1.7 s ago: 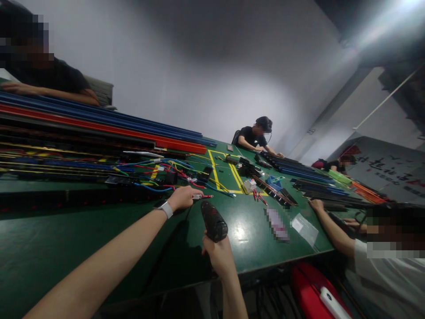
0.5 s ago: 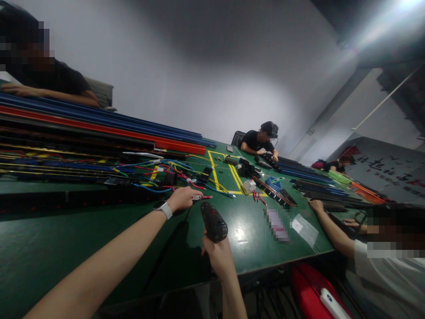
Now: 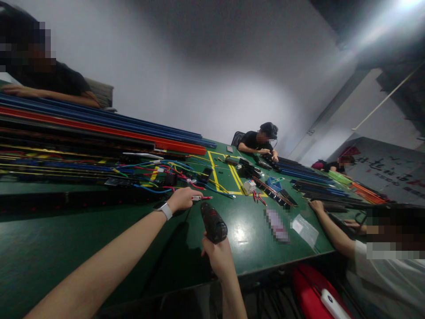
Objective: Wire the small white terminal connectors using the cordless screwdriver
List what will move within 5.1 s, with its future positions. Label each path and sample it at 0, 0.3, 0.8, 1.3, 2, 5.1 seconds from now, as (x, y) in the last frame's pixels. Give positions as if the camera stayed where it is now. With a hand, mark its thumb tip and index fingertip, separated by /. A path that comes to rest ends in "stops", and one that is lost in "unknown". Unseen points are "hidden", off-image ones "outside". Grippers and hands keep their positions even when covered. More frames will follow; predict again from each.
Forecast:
black cordless screwdriver: (214, 225) (215, 225) (215, 225) (215, 226) (215, 225) (247, 210)
right hand: (206, 239)/(203, 237) (206, 239)/(203, 235) (206, 239)/(203, 236) (206, 240)/(203, 236) (206, 239)/(203, 236) (250, 202)/(249, 192)

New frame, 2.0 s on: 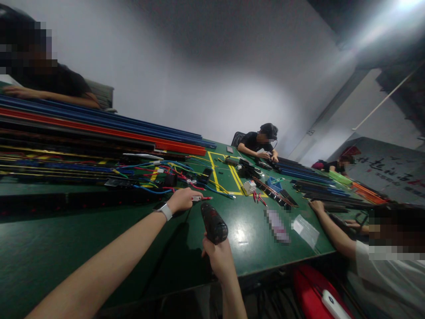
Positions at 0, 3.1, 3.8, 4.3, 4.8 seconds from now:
black cordless screwdriver: (215, 226) (247, 210) stops
long black strip with wires: (83, 202) (83, 202) (83, 202) (56, 204) (40, 212)
left hand: (192, 199)/(202, 196) (193, 200)/(202, 198) (196, 194)/(201, 189) (174, 186)/(176, 184) (162, 205)/(163, 194)
right hand: (206, 240)/(203, 237) (250, 202)/(249, 192) (192, 203)/(199, 185) (193, 198)/(200, 185) (200, 205)/(198, 199)

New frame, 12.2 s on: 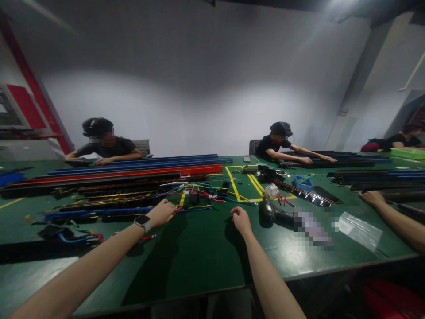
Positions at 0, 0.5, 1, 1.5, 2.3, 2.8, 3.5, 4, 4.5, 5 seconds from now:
blue socket strip with wires: (110, 213) (114, 212) (119, 210) (138, 209) (138, 205) (138, 206) (140, 206) (144, 203) (140, 204) (135, 206)
white terminal connector with blue mark: hidden hidden hidden hidden (265, 189) (245, 198) (211, 212) (215, 210) stops
left hand: (175, 213)/(176, 212) (184, 215)/(184, 215) (189, 211)/(190, 211) (201, 216)/(203, 215) (201, 217)/(202, 217) (197, 215)/(202, 216) (203, 215)/(205, 216) (211, 214)/(211, 209) stops
right hand: (236, 215)/(231, 212) (235, 215)/(230, 212) (235, 215)/(231, 212) (243, 206)/(239, 203) (265, 187)/(269, 185) unknown

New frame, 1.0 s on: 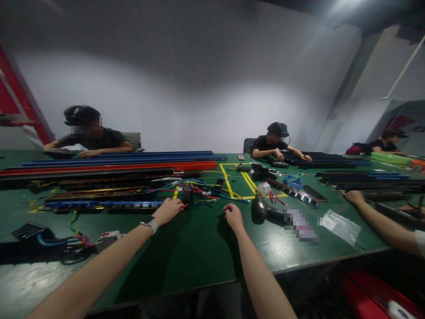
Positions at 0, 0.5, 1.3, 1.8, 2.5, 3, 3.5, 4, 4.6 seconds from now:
blue socket strip with wires: (108, 206) (129, 205) (129, 201) (129, 201) (131, 202) (136, 199) (131, 200) (126, 202) (123, 202)
white terminal connector with blue mark: hidden hidden (258, 187) (239, 195) (206, 209) (210, 206) (209, 207) (210, 208) (210, 204)
left hand: (183, 208)/(184, 207) (195, 212)/(197, 212) (195, 214)/(196, 213) (191, 211)/(196, 212) (197, 211)/(199, 212) (205, 210)/(206, 206) (209, 210)/(207, 208) stops
right hand: (229, 212)/(225, 209) (237, 203)/(233, 200) (259, 185)/(262, 183) unknown

